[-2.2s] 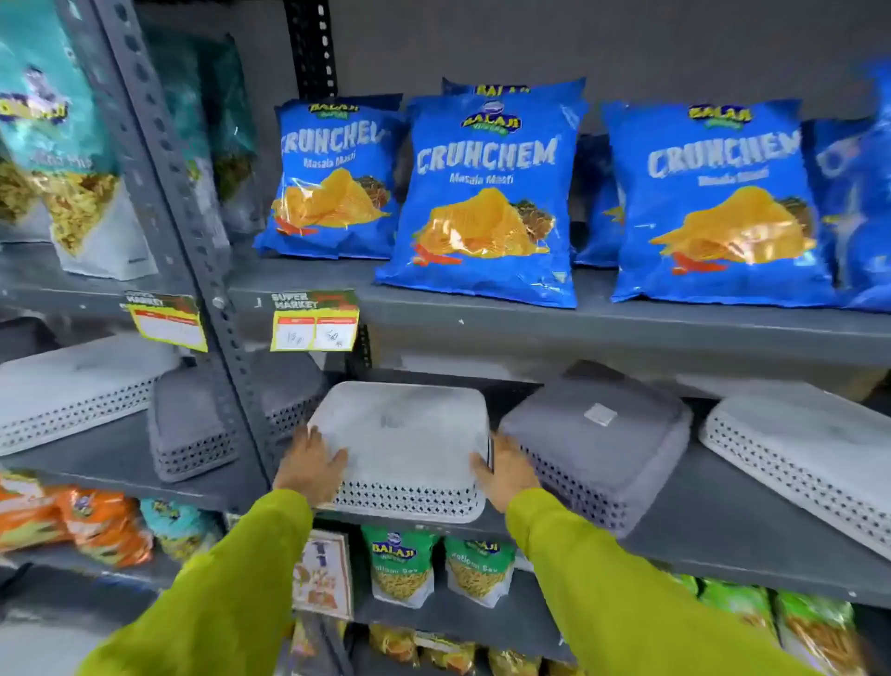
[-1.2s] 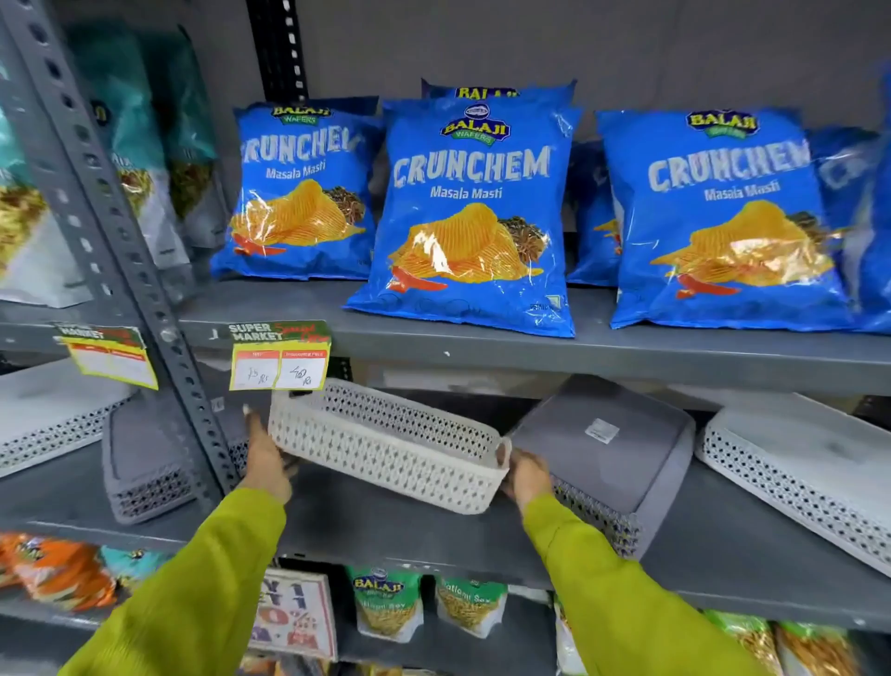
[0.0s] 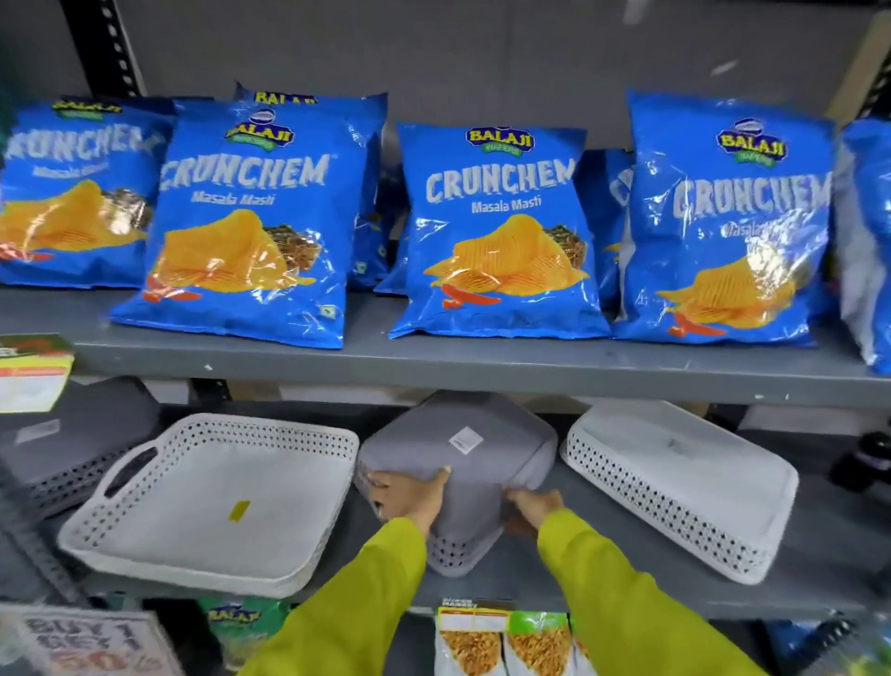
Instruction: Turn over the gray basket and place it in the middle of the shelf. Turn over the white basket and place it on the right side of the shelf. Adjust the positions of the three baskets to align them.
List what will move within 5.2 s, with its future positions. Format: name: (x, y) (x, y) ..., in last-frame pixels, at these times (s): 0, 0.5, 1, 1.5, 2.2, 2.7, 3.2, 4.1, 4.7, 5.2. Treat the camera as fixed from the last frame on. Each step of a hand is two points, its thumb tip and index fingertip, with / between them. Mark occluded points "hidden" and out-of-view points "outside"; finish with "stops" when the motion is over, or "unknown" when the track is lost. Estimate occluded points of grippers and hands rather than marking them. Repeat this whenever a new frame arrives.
white perforated plastic basket: (223, 502) (223, 502) (223, 502) (223, 502) (223, 502) (223, 502) (223, 502) (216, 495) (228, 493) (240, 481)
gray perforated plastic basket: (458, 471) (482, 484) (493, 427) (485, 501) (485, 496) (485, 496) (485, 496) (475, 499) (465, 501) (468, 488)
white perforated plastic basket: (679, 482) (679, 482) (679, 482) (679, 482) (679, 495) (675, 507) (697, 461) (691, 497) (690, 510) (692, 508)
left hand: (449, 466)/(369, 477) (434, 490)/(407, 453) (377, 389)/(391, 392) (411, 479)/(384, 464) (604, 449)/(582, 415) (654, 416)/(605, 433) (607, 405)/(628, 425) (376, 498)/(338, 514) (362, 532)/(341, 496) (358, 539)/(349, 527)
right hand: (494, 503)/(503, 508) (547, 447)/(564, 461) (615, 406)/(583, 420) (585, 479)/(588, 470) (705, 558)/(688, 502) (767, 474)/(798, 510) outside/(824, 447) (568, 529)/(587, 511) (578, 545)/(594, 534) (579, 537)/(591, 525)

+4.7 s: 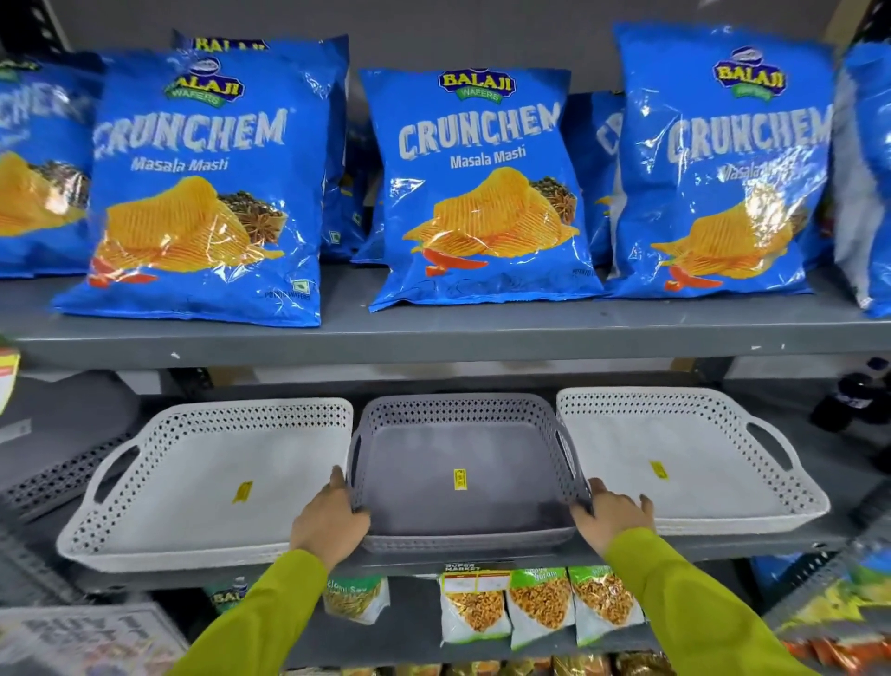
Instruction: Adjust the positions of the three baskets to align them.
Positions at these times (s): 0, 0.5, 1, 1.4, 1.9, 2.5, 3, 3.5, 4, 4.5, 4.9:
white perforated plastic basket: (220, 481) (235, 466) (261, 431) (254, 436) (241, 460) (236, 470) (235, 472) (230, 480) (227, 485) stops
gray perforated plastic basket: (462, 471) (465, 458) (467, 426) (466, 430) (466, 454) (467, 464) (468, 475) stops
white perforated plastic basket: (679, 460) (679, 450) (657, 416) (660, 420) (673, 446) (688, 461) (692, 469) (694, 474) stops
left hand: (361, 508)/(337, 475) (358, 515)/(347, 504) (368, 452)/(355, 444) (373, 462)/(354, 465) (364, 489)/(347, 494) (361, 501)/(347, 507) (363, 501)/(344, 509) (362, 508)/(344, 515) (364, 511)/(345, 519) (365, 515)/(343, 522) (363, 517)/(342, 526)
right hand: (575, 503)/(590, 491) (576, 495)/(587, 483) (566, 451)/(579, 446) (570, 460)/(585, 461) (578, 487)/(594, 486) (587, 499)/(603, 501) (589, 502)/(609, 504) (591, 506)/(609, 506) stops

